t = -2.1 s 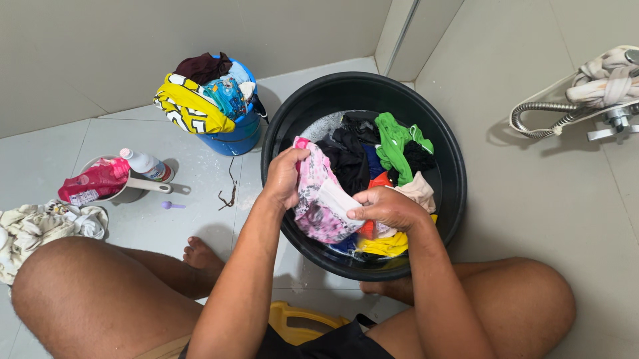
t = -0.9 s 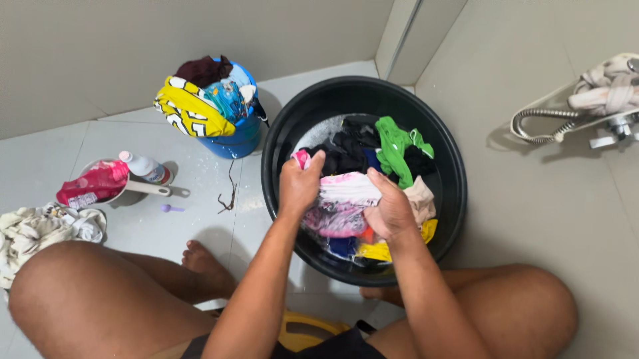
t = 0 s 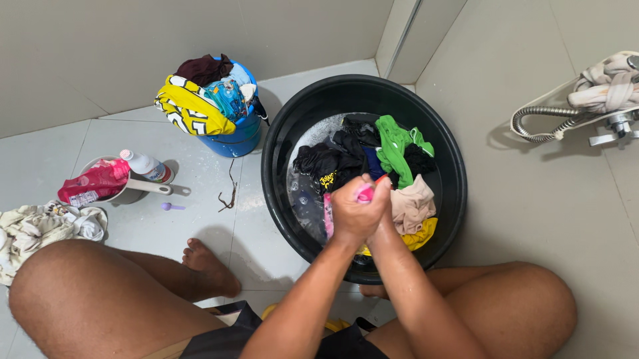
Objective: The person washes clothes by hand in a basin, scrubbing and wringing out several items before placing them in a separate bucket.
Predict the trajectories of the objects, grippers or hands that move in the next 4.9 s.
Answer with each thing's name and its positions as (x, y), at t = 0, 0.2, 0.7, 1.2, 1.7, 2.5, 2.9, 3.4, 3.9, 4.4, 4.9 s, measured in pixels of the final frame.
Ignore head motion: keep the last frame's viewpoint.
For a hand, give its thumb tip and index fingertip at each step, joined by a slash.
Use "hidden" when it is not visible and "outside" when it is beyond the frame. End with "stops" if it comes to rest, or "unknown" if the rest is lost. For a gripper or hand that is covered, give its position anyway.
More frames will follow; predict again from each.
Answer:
pink patterned underwear: (357, 197) (347, 212) (349, 181) (352, 212) (347, 206) (363, 186) (364, 196) (373, 198) (361, 227) (365, 210) (373, 185)
left hand: (376, 180)/(369, 195) (345, 159)/(341, 176) (363, 170)/(354, 170) (355, 172)/(349, 184) (365, 192)/(351, 197) (384, 175)/(374, 193) (371, 169)/(355, 173) (350, 187)/(357, 176) (355, 160)/(347, 180) (364, 202)/(359, 201) (379, 190)/(386, 180)
right hand: (367, 176)/(355, 183) (360, 177)/(354, 187) (376, 178)/(357, 184) (359, 187)/(344, 188) (358, 195)/(364, 194) (382, 178)/(372, 178) (358, 202)/(366, 206) (426, 156)/(416, 163) (357, 196)/(350, 196) (376, 180)/(367, 186) (401, 165)/(390, 171)

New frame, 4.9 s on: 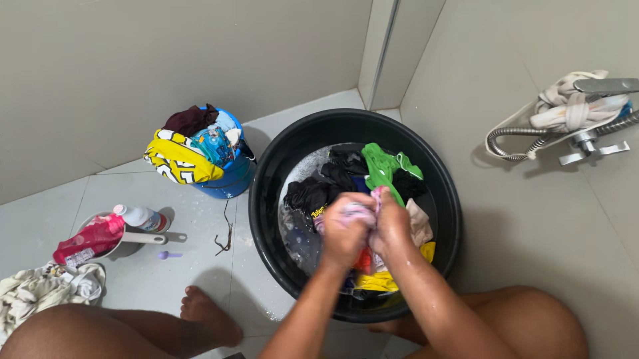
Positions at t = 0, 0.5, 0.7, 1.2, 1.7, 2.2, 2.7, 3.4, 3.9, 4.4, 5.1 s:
pink patterned underwear: (359, 212) (344, 230) (337, 230) (319, 222) (339, 236) (310, 192) (342, 246) (348, 220) (351, 217) (322, 235) (345, 199)
left hand: (362, 220)/(368, 210) (335, 185)/(325, 201) (340, 198)/(329, 212) (365, 211)/(364, 220) (324, 177)/(320, 199) (336, 183)/(325, 200) (353, 196)/(348, 207) (341, 234)/(334, 220) (364, 212)/(359, 211) (311, 190)/(302, 208) (335, 204)/(336, 199)
right hand: (388, 188)/(377, 195) (339, 215)/(333, 216) (345, 211)/(342, 215) (372, 192)/(367, 202) (337, 235)/(332, 228) (361, 193)/(349, 202) (352, 208)/(338, 213) (352, 201)/(372, 213) (360, 199)/(349, 201) (326, 223)/(330, 228) (372, 189)/(366, 191)

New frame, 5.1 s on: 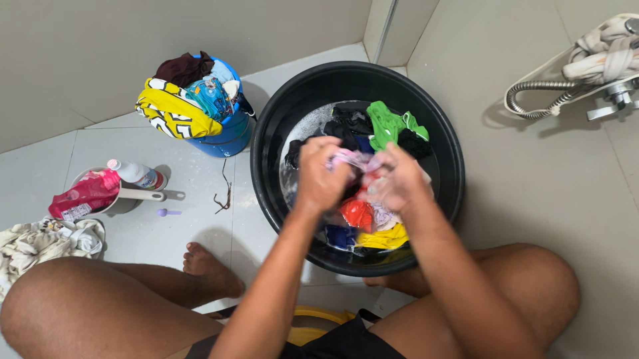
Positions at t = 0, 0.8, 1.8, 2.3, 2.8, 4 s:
pink patterned underwear: (355, 163) (320, 221) (369, 166) (337, 198) (359, 175) (360, 168)
left hand: (348, 165)/(348, 160) (321, 222)/(309, 204) (369, 166)/(367, 163) (334, 148)/(322, 158) (337, 169)/(338, 170) (340, 182)/(335, 187)
right hand: (383, 153)/(376, 156) (325, 250)/(332, 240) (394, 138)/(380, 146) (332, 177)/(336, 172) (389, 137)/(385, 141) (395, 141)/(382, 139)

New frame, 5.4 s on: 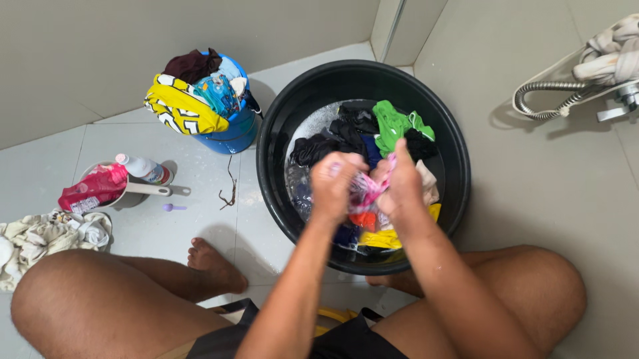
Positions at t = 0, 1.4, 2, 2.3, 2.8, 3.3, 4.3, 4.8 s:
pink patterned underwear: (366, 189) (354, 168) (352, 155) (349, 190) (355, 179) (359, 192) (340, 191) (360, 173)
left hand: (354, 162)/(357, 169) (347, 180)/(341, 185) (368, 135)/(361, 159) (347, 133)/(338, 154) (336, 156)/(337, 155) (353, 125)/(345, 144) (400, 179)/(389, 189) (340, 181)/(333, 152)
right hand: (405, 139)/(391, 156) (382, 141)/(372, 134) (364, 157)/(351, 162) (343, 180)/(340, 183) (411, 136)/(400, 149) (364, 163)/(352, 166) (373, 159)/(357, 168) (377, 151)/(367, 147)

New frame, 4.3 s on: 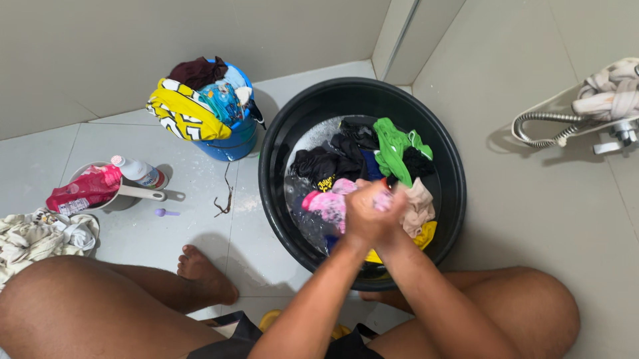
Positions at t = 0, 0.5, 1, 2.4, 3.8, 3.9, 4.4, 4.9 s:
pink patterned underwear: (337, 203) (357, 186) (368, 191) (371, 200) (352, 216) (348, 214) (367, 194) (343, 215)
left hand: (398, 194)/(386, 203) (337, 193)/(331, 163) (381, 193)/(384, 190) (394, 192)/(384, 203) (359, 154)/(348, 166) (358, 153)/(342, 159) (343, 205)/(344, 194) (338, 172)/(333, 185)
right hand: (371, 173)/(355, 181) (375, 165)/(365, 161) (382, 163)/(380, 173) (388, 170)/(373, 178) (350, 188)/(340, 185) (342, 201)/(334, 202) (404, 149)/(384, 152) (351, 180)/(339, 187)

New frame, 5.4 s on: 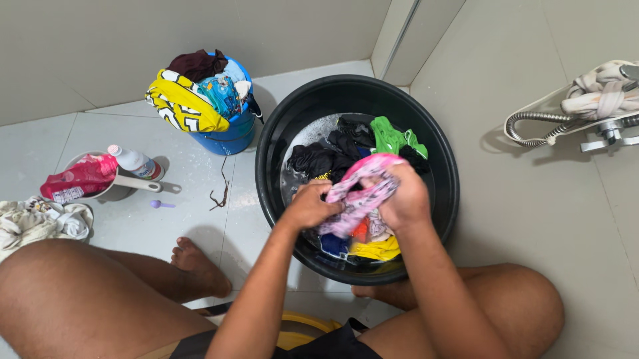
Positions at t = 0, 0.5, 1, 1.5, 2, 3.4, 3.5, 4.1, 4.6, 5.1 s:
pink patterned underwear: (361, 193) (357, 194) (340, 192) (365, 192) (362, 200) (358, 197) (359, 190) (329, 195) (353, 187) (362, 194)
left hand: (341, 209)/(339, 197) (373, 180)/(364, 201) (348, 152)/(341, 177) (370, 182)/(376, 174) (353, 142)/(344, 156) (369, 149)/(359, 176) (367, 158)/(370, 183) (390, 159)/(376, 180) (364, 148)/(344, 168) (363, 166)/(362, 170)
right hand: (390, 165)/(379, 163) (375, 168)/(363, 178) (348, 180)/(344, 181) (400, 163)/(386, 169) (368, 169)/(351, 170) (360, 187)/(352, 187) (374, 175)/(362, 178) (390, 160)/(376, 163) (363, 169)/(354, 171) (392, 163)/(380, 163)

